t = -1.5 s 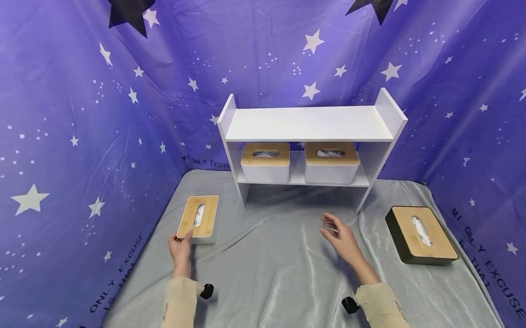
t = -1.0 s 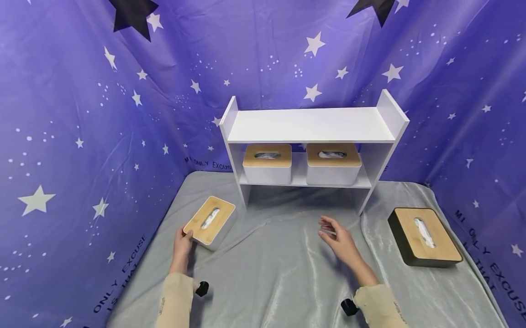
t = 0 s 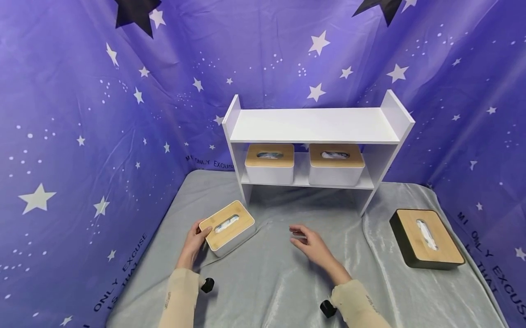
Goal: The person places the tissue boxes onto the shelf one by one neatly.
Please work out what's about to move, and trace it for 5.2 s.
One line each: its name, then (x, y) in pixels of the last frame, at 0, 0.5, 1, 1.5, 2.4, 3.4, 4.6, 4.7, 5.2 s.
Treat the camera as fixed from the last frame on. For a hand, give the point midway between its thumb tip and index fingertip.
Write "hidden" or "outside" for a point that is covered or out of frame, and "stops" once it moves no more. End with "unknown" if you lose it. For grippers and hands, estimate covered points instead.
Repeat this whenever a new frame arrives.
white tissue box with wooden lid: (228, 227) (251, 241) (265, 242) (279, 239) (291, 231) (297, 222) (298, 205) (297, 204) (297, 191)
left hand: (212, 224) (238, 225) (249, 232) (264, 233) (274, 235) (274, 225) (271, 211) (271, 209) (269, 199)
right hand: (294, 235) (290, 240) (292, 250) (307, 245) (320, 238) (329, 230) (335, 216) (336, 215) (338, 204)

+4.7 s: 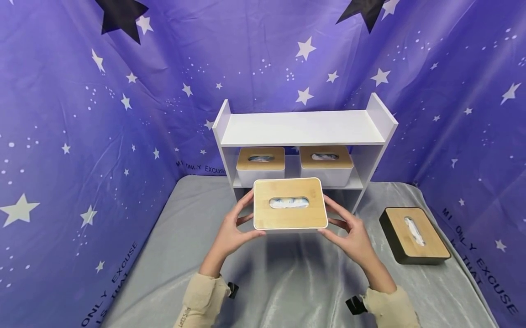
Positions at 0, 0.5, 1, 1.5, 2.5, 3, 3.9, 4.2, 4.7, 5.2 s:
white tissue box with wooden lid: (289, 205) (289, 193) (286, 180) (281, 162) (279, 140) (275, 136) (261, 124) (256, 122) (251, 120) (250, 118)
left hand: (263, 211) (261, 201) (257, 188) (250, 169) (249, 140) (247, 137) (238, 141) (241, 144) (244, 146) (247, 148)
right hand: (327, 215) (329, 203) (327, 190) (323, 169) (317, 142) (315, 142) (294, 135) (289, 135) (282, 136) (283, 138)

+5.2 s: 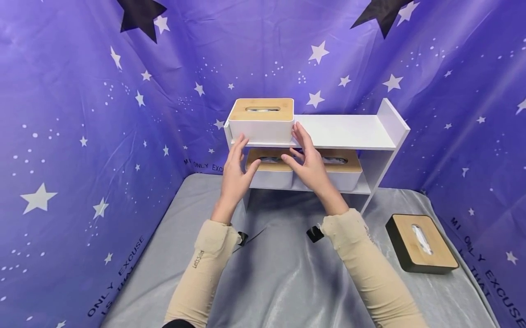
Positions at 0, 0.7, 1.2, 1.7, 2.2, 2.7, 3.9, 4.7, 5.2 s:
dark green tissue box with wooden lid: (420, 243) (420, 243) (420, 243) (420, 243) (420, 243) (420, 243) (421, 241) (421, 241) (408, 244)
left hand: (258, 149) (275, 166) (292, 181) (306, 195) (315, 206) (316, 211) (312, 217) (315, 219) (315, 220)
right hand: (294, 139) (302, 166) (316, 191) (337, 213) (370, 226) (407, 232) (451, 257) (443, 260) (435, 262)

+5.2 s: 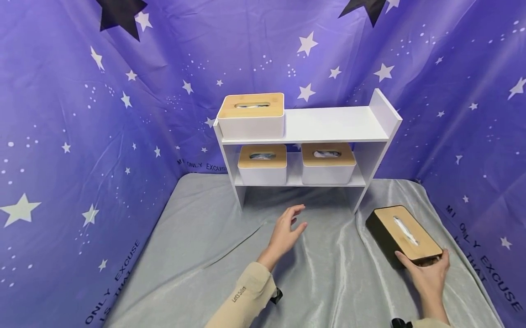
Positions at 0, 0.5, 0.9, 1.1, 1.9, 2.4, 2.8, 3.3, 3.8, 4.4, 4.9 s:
dark green tissue box with wooden lid: (404, 236) (378, 233) (366, 232) (361, 232) (355, 224) (359, 207) (355, 192) (351, 164) (343, 136) (338, 126) (337, 119)
left hand: (310, 216) (314, 218) (323, 224) (328, 226) (329, 222) (327, 209) (320, 198) (314, 175) (310, 147) (307, 136) (308, 134)
right hand: (431, 251) (408, 247) (398, 244) (393, 243) (390, 234) (397, 217) (396, 200) (394, 173) (385, 140) (379, 125) (382, 128)

